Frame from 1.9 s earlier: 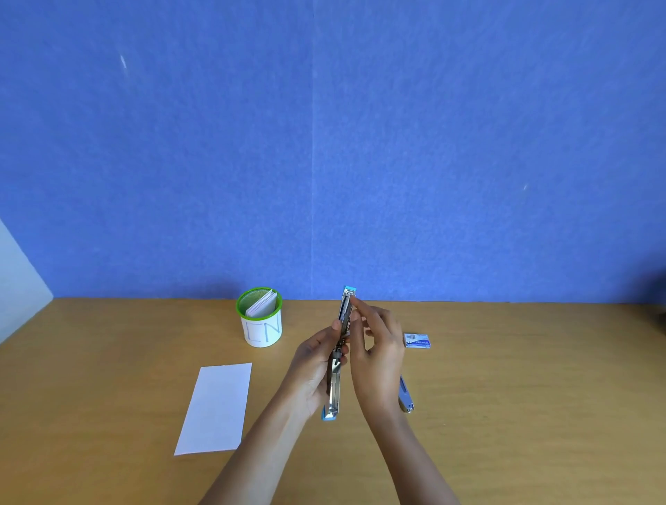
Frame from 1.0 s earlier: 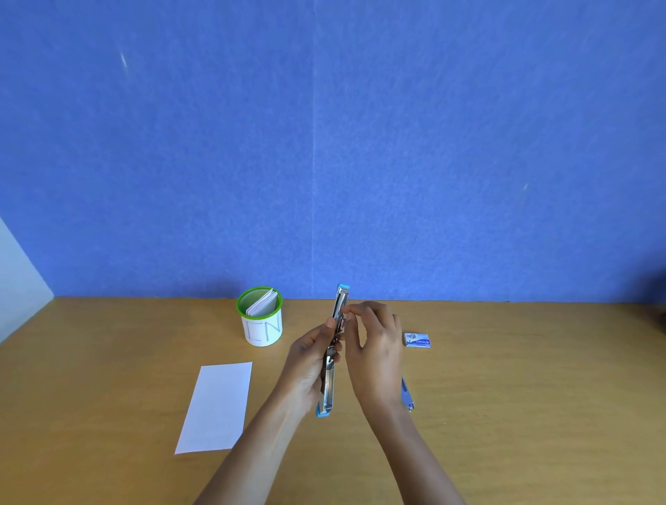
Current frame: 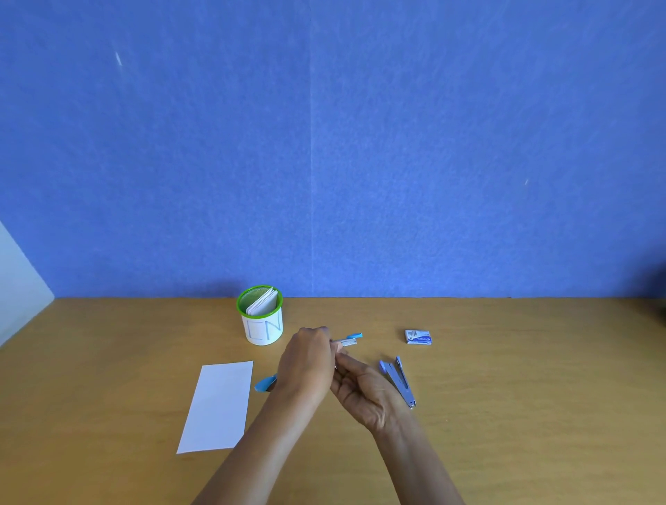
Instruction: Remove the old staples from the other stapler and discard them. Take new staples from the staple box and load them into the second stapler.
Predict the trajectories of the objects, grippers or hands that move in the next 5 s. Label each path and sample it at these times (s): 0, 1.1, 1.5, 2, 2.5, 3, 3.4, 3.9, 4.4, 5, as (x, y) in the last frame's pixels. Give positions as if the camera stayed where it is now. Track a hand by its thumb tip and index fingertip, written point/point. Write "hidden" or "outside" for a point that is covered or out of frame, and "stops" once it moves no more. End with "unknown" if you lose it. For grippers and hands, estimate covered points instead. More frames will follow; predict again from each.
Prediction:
metal stapler with light blue tips: (339, 343) (313, 372) (325, 377) (315, 378) (308, 359) (310, 351) (265, 386) (269, 385) (293, 367) (263, 390)
small blue and white staple box: (418, 336) (418, 336) (418, 336) (418, 336) (418, 336) (418, 336) (418, 336) (418, 336) (412, 334) (371, 311)
left hand: (333, 335)/(326, 343) (322, 337)/(332, 350) (334, 342)/(351, 354) (334, 350)/(346, 351) (316, 355)/(314, 346) (308, 358)/(308, 353) (303, 353)/(303, 344) (312, 377)/(311, 366) (313, 372)/(315, 356) (322, 332)/(325, 328)
right hand: (328, 355)/(322, 347) (330, 348)/(332, 342) (349, 319)/(350, 324) (336, 335)/(330, 338) (348, 364)/(339, 341) (307, 312)/(303, 303) (280, 302)/(273, 299) (310, 286)/(303, 285) (408, 337)/(421, 328) (367, 325)/(376, 302)

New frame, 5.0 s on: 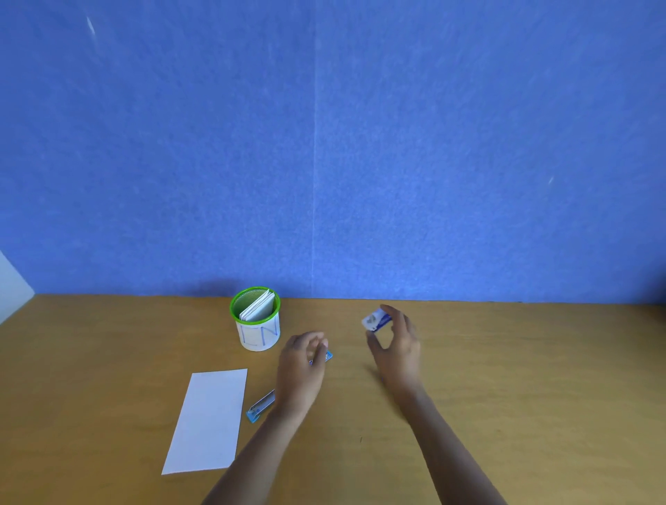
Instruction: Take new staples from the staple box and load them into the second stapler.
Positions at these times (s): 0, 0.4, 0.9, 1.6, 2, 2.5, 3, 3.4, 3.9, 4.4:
small blue and white staple box: (377, 320) (333, 339) (332, 347) (329, 353) (325, 354) (325, 359) (322, 357) (322, 358) (328, 354) (327, 353)
strip of new staples: hidden hidden hidden hidden hidden hidden hidden (340, 350) (385, 313) hidden
left hand: (323, 342)/(325, 337) (333, 323)/(348, 330) (333, 336)/(347, 335) (350, 358)/(344, 328) (340, 361)/(345, 338) (339, 370)/(349, 347) (340, 367)/(349, 348) (341, 367)/(348, 347) (340, 363)/(342, 338) (345, 361)/(342, 333)
right hand: (371, 335)/(382, 310) (327, 357)/(334, 321) (323, 371)/(345, 322) (354, 334)/(350, 324) (351, 345)/(342, 344) (348, 352)/(349, 346) (347, 349)/(345, 351) (346, 350)/(336, 347) (381, 315)/(376, 313) (348, 341)/(346, 339)

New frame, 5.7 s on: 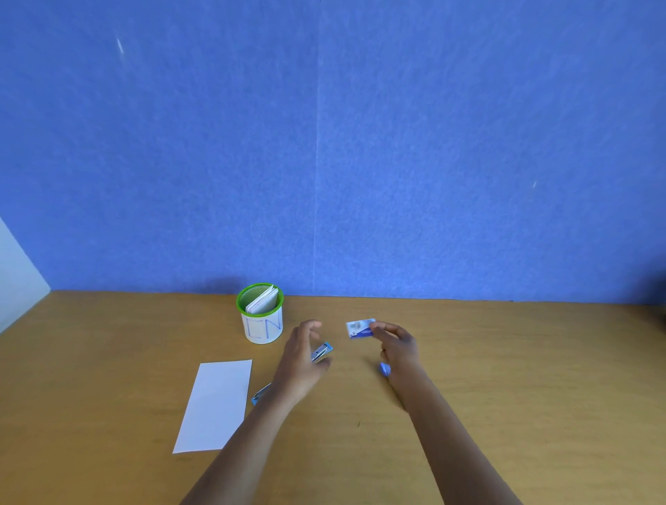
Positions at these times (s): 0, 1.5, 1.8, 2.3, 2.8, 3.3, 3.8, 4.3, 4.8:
metal stapler with light blue tips: (291, 375) (309, 346) (313, 337) (314, 337) (308, 343) (311, 335) stops
small blue and white staple box: (361, 328) (416, 343) stops
strip of new staples: hidden hidden hidden hidden hidden (365, 313) (362, 318) (351, 321) hidden
left hand: (330, 359)/(322, 325) (308, 355)/(307, 347) (318, 338)/(315, 331) (324, 340)/(327, 326) (312, 337)/(318, 335) (320, 331)/(321, 326) (330, 336)/(329, 330) (334, 335)/(333, 326) (332, 332)/(327, 333)
right hand: (371, 327)/(371, 328) (369, 325)/(354, 319) (347, 322)/(346, 316) (341, 319)/(337, 321) (316, 333)/(317, 332) (354, 316)/(350, 311) (352, 322)/(347, 316) (346, 324)/(344, 317) (344, 329)/(330, 320)

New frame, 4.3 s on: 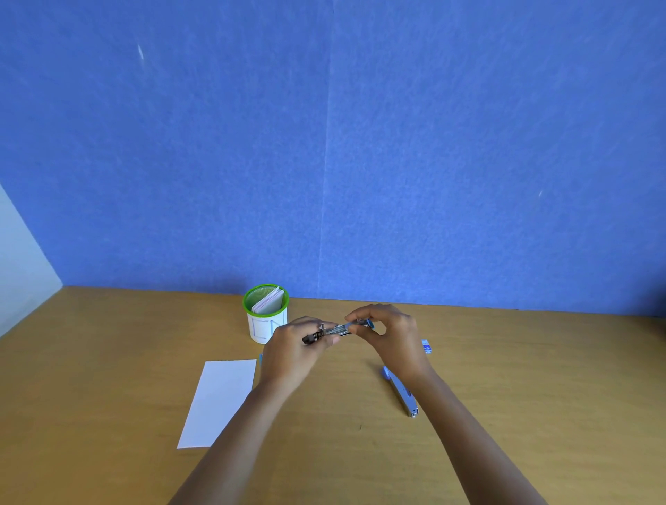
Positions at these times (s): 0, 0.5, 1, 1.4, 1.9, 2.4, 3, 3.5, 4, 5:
metal stapler with light blue tips: (317, 335) (317, 335) (324, 340) (320, 332) (324, 326) (325, 321) (327, 330) (344, 334) (354, 325) (352, 322)
left hand: (338, 336)/(338, 328) (336, 334)/(331, 334) (331, 330)/(322, 329) (332, 337)/(332, 324) (329, 330)/(328, 322) (327, 322)/(328, 313) (337, 330)/(335, 316) (311, 331)/(327, 330) (342, 340)/(349, 343) (342, 335)/(343, 337)
right hand: (350, 325)/(348, 318) (348, 330)/(335, 321) (335, 336)/(334, 335) (342, 323)/(341, 326) (340, 330)/(338, 321) (338, 325)/(335, 313) (346, 315)/(359, 309) (358, 318)/(374, 304) (362, 322)/(356, 308) (369, 315)/(345, 314)

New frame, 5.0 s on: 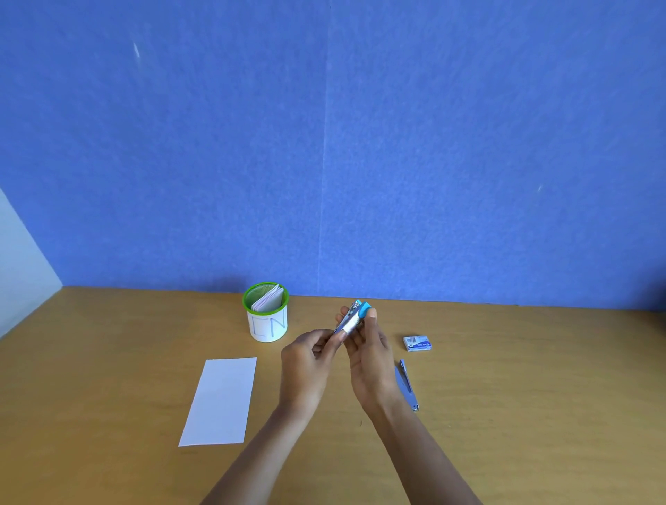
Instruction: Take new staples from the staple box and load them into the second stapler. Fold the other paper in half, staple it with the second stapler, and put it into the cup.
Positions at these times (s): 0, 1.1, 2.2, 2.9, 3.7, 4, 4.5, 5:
metal stapler with light blue tips: (352, 319) (425, 368) (436, 386) stops
white sheet of paper: (220, 400) (223, 397) (292, 332) (326, 326) (317, 305) (322, 328) (327, 327) (329, 328)
left hand: (342, 332)/(343, 334) (232, 380)/(204, 372) (278, 319)/(278, 320) (304, 321)/(299, 298) (318, 311)/(327, 301) (310, 311)/(319, 314) (313, 311)/(310, 306) (310, 312)/(309, 303)
right hand: (369, 312)/(345, 311) (420, 369)/(434, 368) (334, 341)/(335, 342) (351, 334)/(341, 303) (321, 312)/(331, 288) (334, 316)/(344, 292) (339, 313)/(345, 295) (340, 311)/(345, 295)

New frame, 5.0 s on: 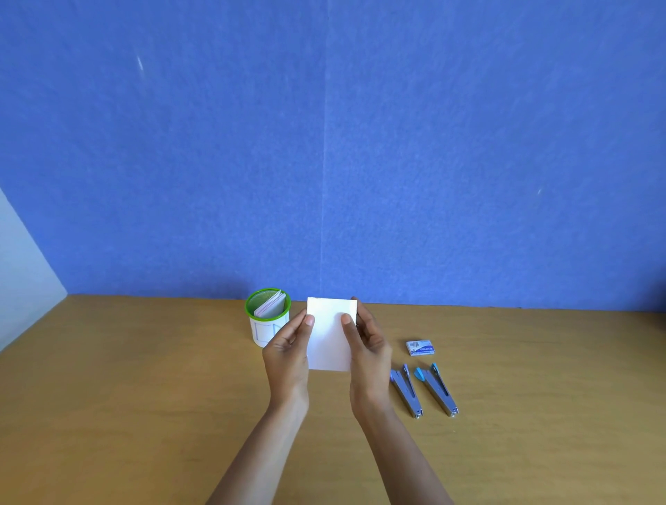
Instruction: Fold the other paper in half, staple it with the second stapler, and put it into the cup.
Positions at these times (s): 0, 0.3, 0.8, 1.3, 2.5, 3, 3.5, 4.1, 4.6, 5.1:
white sheet of paper: (331, 333) (332, 333) (333, 334) (333, 337) (333, 354) (332, 352) (332, 351) (312, 327) (319, 344) (335, 334)
left hand: (313, 318)/(311, 308) (313, 317)/(312, 309) (313, 317)/(311, 311) (311, 319)/(310, 312) (336, 311)/(341, 304) (329, 307)/(333, 306) (325, 304)/(331, 303) (289, 281)/(296, 280) (323, 301)/(331, 306) (330, 301)/(332, 294)
right hand: (342, 317)/(347, 300) (348, 313)/(343, 302) (349, 314)/(343, 305) (353, 312)/(343, 313) (344, 314)/(339, 313) (335, 313)/(332, 312) (338, 317)/(335, 316) (376, 335)/(370, 325) (340, 321)/(333, 316) (348, 307)/(342, 306)

